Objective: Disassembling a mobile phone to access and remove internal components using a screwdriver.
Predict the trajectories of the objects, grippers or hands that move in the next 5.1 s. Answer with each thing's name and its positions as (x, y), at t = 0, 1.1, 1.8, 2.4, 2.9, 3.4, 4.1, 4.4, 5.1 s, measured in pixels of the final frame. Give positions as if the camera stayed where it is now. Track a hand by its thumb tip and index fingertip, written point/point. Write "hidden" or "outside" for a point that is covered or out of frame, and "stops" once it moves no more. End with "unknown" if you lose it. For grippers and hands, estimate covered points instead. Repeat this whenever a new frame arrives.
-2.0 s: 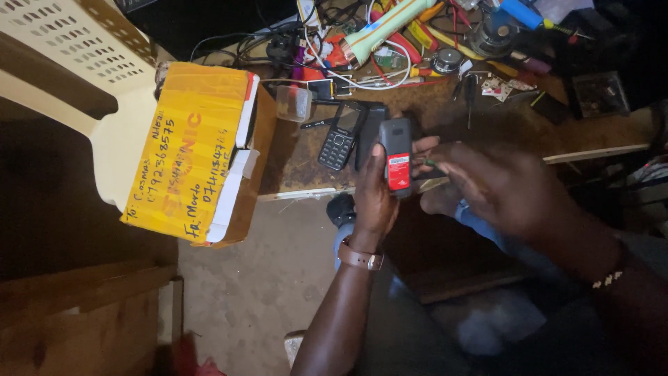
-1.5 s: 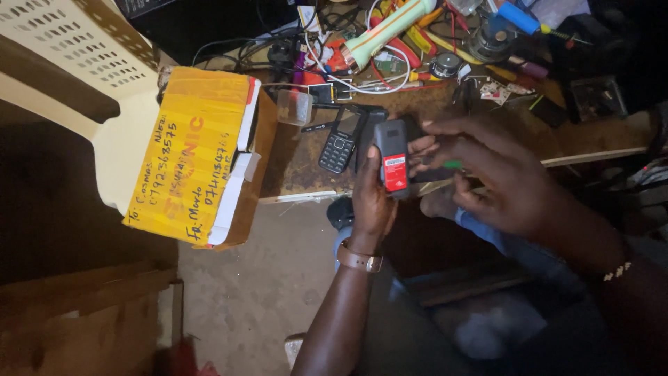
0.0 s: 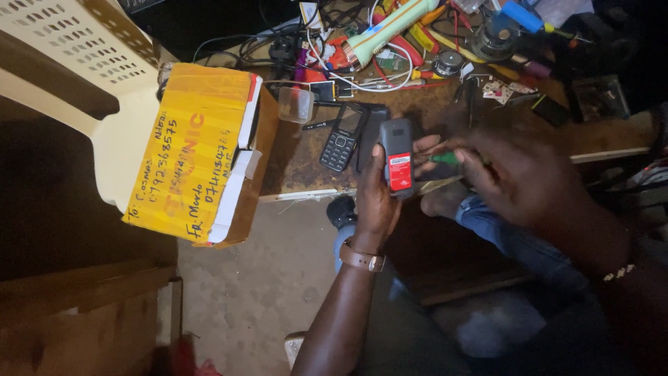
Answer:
black mobile phone body: (399, 158) (398, 159) (397, 153) (388, 160) (389, 161) (388, 160) (406, 164) (411, 165) (427, 170)
green screwdriver: (446, 158) (464, 145) (483, 114) (475, 117) stops
black phone front cover with keypad: hidden hidden hidden (388, 161) (389, 162) (388, 161) (405, 165) (410, 165) (425, 171)
left hand: (376, 147)/(412, 126) (364, 148)/(411, 126) (390, 145)/(374, 111) (388, 144)/(366, 119) (389, 144)/(367, 119) (389, 146)/(367, 119) (401, 152)/(390, 113) (410, 172)/(398, 114) (456, 200)/(386, 123)
right hand: (463, 165)/(452, 150) (466, 151)/(465, 141) (474, 123)/(476, 115) (428, 182)/(413, 170) (426, 185)/(412, 169) (425, 184)/(411, 172) (423, 190)/(412, 186) (430, 182)/(422, 183) (436, 174)/(418, 132)

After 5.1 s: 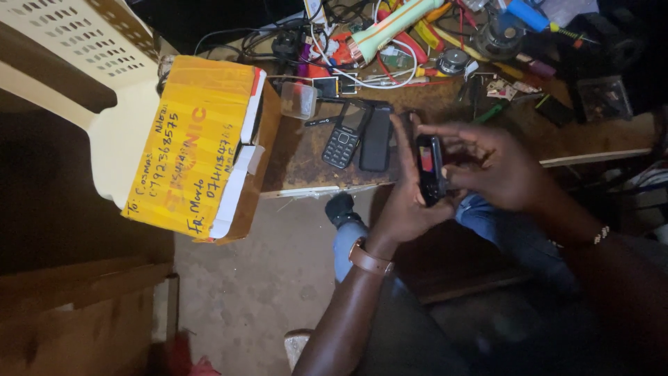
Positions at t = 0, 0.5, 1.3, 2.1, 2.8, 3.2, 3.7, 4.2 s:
black mobile phone body: (430, 170) (439, 175) (440, 178) (437, 174) (440, 177) (440, 184) (443, 188) (445, 192)
black phone front cover with keypad: (428, 171) (437, 176) (439, 179) (435, 175) (437, 178) (439, 185) (442, 189) (444, 193)
left hand: (458, 200)/(389, 122) (465, 211)/(415, 119) (457, 194)/(411, 119) (457, 191)/(415, 116) (460, 196)/(421, 119) (464, 202)/(424, 118) (455, 210)/(436, 124) (454, 215)/(445, 130)
right hand: (439, 175)/(421, 132) (449, 160)/(441, 144) (458, 189)/(435, 154) (453, 183)/(431, 146) (451, 180)/(432, 150) (458, 193)/(434, 158) (463, 202)/(441, 168) (469, 211)/(445, 178)

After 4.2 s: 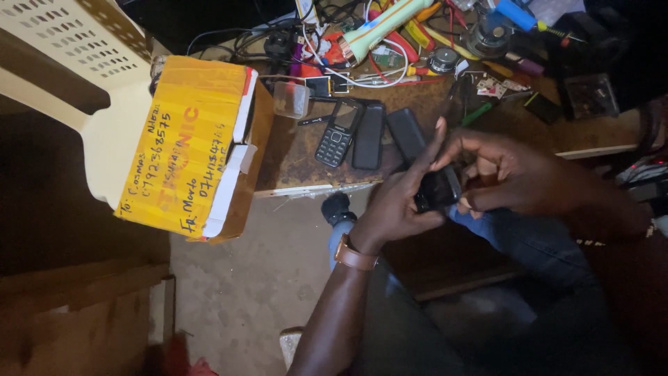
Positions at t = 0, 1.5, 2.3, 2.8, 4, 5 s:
black mobile phone body: (438, 188) (399, 155) (392, 167) (392, 168) (440, 143) (431, 139)
black phone front cover with keypad: (437, 189) (399, 156) (393, 167) (392, 168) (440, 143) (431, 139)
left hand: (447, 211)/(438, 127) (376, 137)/(353, 119) (382, 144)/(374, 121) (377, 143)/(372, 126) (440, 169)/(429, 127) (404, 162)/(388, 123)
right hand: (462, 207)/(439, 175) (424, 187)/(423, 164) (415, 193)/(410, 165) (411, 194)/(394, 159) (455, 144)/(454, 98) (425, 174)/(422, 119)

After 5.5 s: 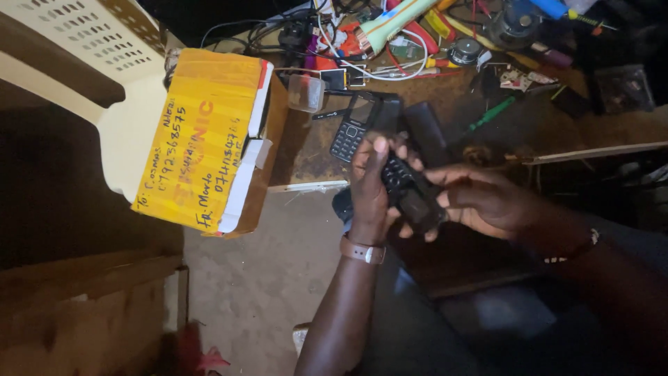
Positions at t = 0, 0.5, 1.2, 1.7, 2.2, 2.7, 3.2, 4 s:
black mobile phone body: (408, 191) (396, 186) (395, 170) (397, 153) (444, 111) (437, 163) (418, 166) (403, 198)
black phone front cover with keypad: (408, 191) (396, 186) (393, 170) (351, 175) (355, 156) (360, 134) stops
left hand: (380, 142)/(393, 149) (355, 138)/(365, 146) (341, 136)/(350, 147) (297, 135)/(311, 135) (312, 88)/(310, 86) (354, 157)/(394, 140) (398, 168)/(386, 141) (402, 176)/(398, 172)
right hand: (435, 204)/(407, 193) (425, 197)/(399, 174) (425, 190)/(413, 150) (439, 175)/(425, 135) (478, 134)/(478, 89) (474, 147)/(447, 134) (454, 179)/(440, 153) (427, 185)/(424, 185)

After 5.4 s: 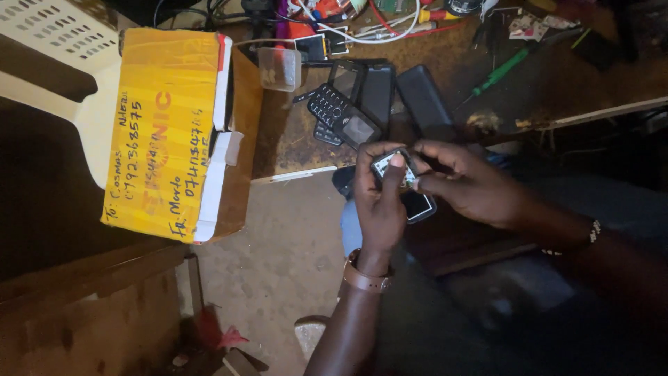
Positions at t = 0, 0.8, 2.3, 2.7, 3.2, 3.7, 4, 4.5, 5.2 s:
black mobile phone body: (405, 187) (406, 186) (413, 188) (417, 189) (419, 189) (421, 190) (422, 191) (423, 190) (416, 189)
left hand: (387, 156)/(390, 146) (386, 157)/(390, 148) (400, 165)/(381, 134) (409, 170)/(396, 130) (415, 172)/(404, 130) (415, 172)/(412, 130) (417, 172)/(414, 132) (416, 171)/(414, 131) (414, 162)/(412, 146)
right hand: (412, 177)/(395, 160) (410, 175)/(395, 170) (421, 160)/(416, 143) (422, 165)/(416, 155) (424, 168)/(418, 166) (431, 166)/(424, 162) (423, 163)/(426, 166) (423, 163)/(425, 163) (429, 165)/(425, 153)

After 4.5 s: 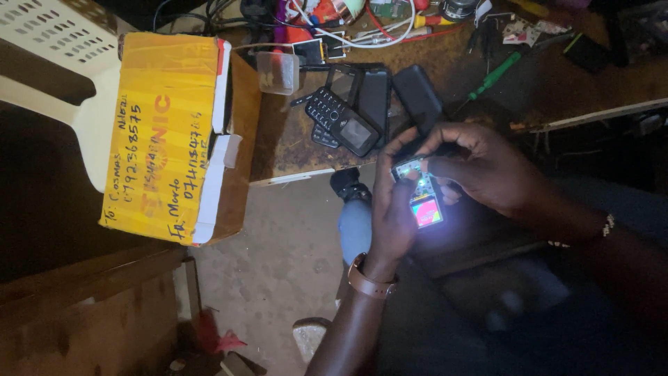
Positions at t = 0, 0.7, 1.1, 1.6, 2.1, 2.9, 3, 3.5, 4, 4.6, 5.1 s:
left hand: (412, 174)/(410, 134) (410, 165)/(408, 149) (406, 164)/(406, 151) (404, 163)/(407, 151) (405, 163)/(407, 150) (406, 164)/(408, 151) (406, 164)/(407, 151) (406, 164)/(407, 152) (383, 172)/(407, 154) stops
right hand: (419, 166)/(421, 166) (425, 168)/(420, 156) (421, 172)/(408, 159) (423, 170)/(406, 159) (421, 175)/(403, 164) (421, 175)/(402, 165) (421, 175)/(402, 165) (416, 170)/(406, 161) (470, 152)/(443, 99) (457, 161)/(433, 106) (455, 151)/(436, 103)

